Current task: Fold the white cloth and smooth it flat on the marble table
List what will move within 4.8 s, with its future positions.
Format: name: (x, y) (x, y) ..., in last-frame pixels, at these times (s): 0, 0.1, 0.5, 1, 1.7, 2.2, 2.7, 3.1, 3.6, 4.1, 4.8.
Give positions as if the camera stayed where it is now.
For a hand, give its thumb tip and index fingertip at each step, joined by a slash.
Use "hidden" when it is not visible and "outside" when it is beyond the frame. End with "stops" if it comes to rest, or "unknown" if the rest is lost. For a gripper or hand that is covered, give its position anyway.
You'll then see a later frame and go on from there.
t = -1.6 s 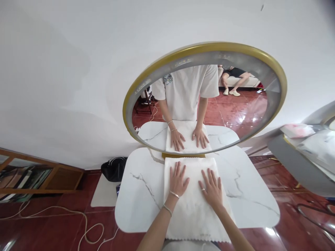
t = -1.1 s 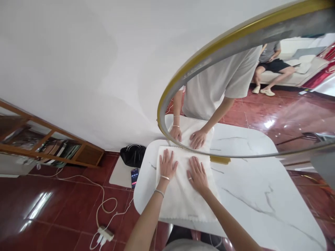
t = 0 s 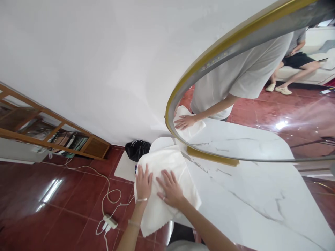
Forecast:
white cloth: (163, 187) (166, 191) (199, 195) (205, 196) (200, 197) (215, 205) (211, 212) (225, 236) outside outside (275, 91)
left hand: (151, 174)/(147, 165) (151, 189)/(147, 178) (183, 191)/(182, 178) (189, 187)/(190, 175) (185, 188)/(184, 177) (199, 185)/(193, 173) (195, 195)/(209, 182) outside unknown
right hand: (158, 192)/(157, 178) (158, 204)/(156, 186) (190, 207)/(191, 188) (195, 199)/(200, 186) (195, 201)/(195, 187) (213, 210)/(214, 195) (195, 213)/(193, 197) (225, 219)/(219, 197) outside outside (255, 48)/(253, 16)

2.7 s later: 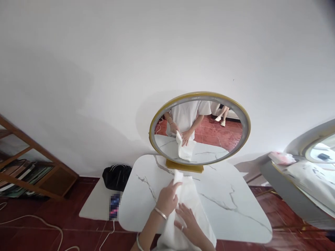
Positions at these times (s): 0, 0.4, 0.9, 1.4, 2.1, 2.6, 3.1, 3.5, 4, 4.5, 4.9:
white cloth: (186, 213) (193, 216) (226, 123) (227, 131) (193, 118) (177, 153) (189, 122) (176, 144) (177, 148) (189, 123) (183, 166)
left hand: (172, 196)/(182, 183) (213, 200)/(236, 200) (235, 100)/(232, 93) (246, 121)/(242, 117) (171, 106)/(168, 96) (158, 144)/(154, 138) (171, 118)/(171, 113) (166, 150)/(163, 147) (170, 153)/(170, 156) (173, 121)/(174, 118) (172, 163)/(171, 164)
right hand: (175, 222)/(173, 209) (196, 214)/(192, 198) (252, 136)/(253, 130) (243, 136)/(245, 131) (183, 104)/(179, 96) unknown

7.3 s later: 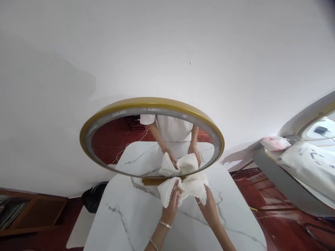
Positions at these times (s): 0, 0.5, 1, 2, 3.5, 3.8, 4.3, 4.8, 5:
white cloth: (184, 190) (177, 215) (174, 229) (175, 231) outside outside outside (224, 228) (217, 224)
left hand: (179, 195)/(184, 189) (167, 225)/(172, 221) outside outside outside (182, 240)/(180, 234) outside (201, 215)/(196, 198) (192, 212)/(190, 203)
right hand: (197, 196)/(201, 183) (200, 228)/(185, 213) (182, 249)/outside outside outside outside outside (232, 200)/(233, 184) (222, 215)/(217, 202)

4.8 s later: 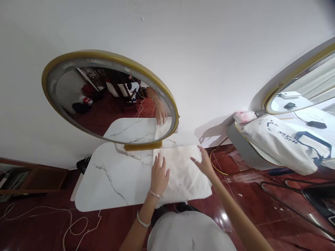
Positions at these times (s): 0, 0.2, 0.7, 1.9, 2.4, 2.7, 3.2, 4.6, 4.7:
white cloth: (182, 174) (180, 175) (179, 175) (179, 165) (182, 152) (180, 169) (183, 151) (162, 176) (155, 177)
left hand: (166, 168)/(165, 157) (163, 169)/(163, 164) (157, 155)/(158, 152) (171, 159)/(173, 150) (176, 152)/(175, 143) (175, 179)/(173, 165) (177, 155)/(178, 149) (151, 158)/(147, 149) (145, 158)/(141, 149)
right hand: (191, 156)/(196, 147) (184, 169)/(183, 161) (195, 152)/(190, 148) (182, 154)/(183, 146) (186, 145)/(187, 138) (187, 169)/(189, 157) (188, 148)/(188, 142) unknown

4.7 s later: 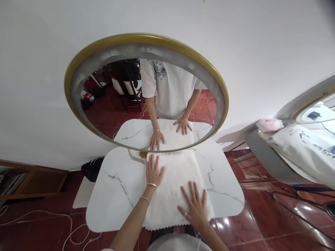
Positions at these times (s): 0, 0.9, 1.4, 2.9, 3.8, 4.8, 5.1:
white cloth: (176, 190) (163, 188) (134, 196) (129, 171) (145, 200) (180, 198) (153, 213)
left hand: (162, 166)/(158, 156) (178, 170)/(177, 157) (143, 173)/(142, 162) (126, 168)/(121, 158) (137, 198)/(133, 185) (161, 215)/(182, 213) (119, 211)/(152, 215)

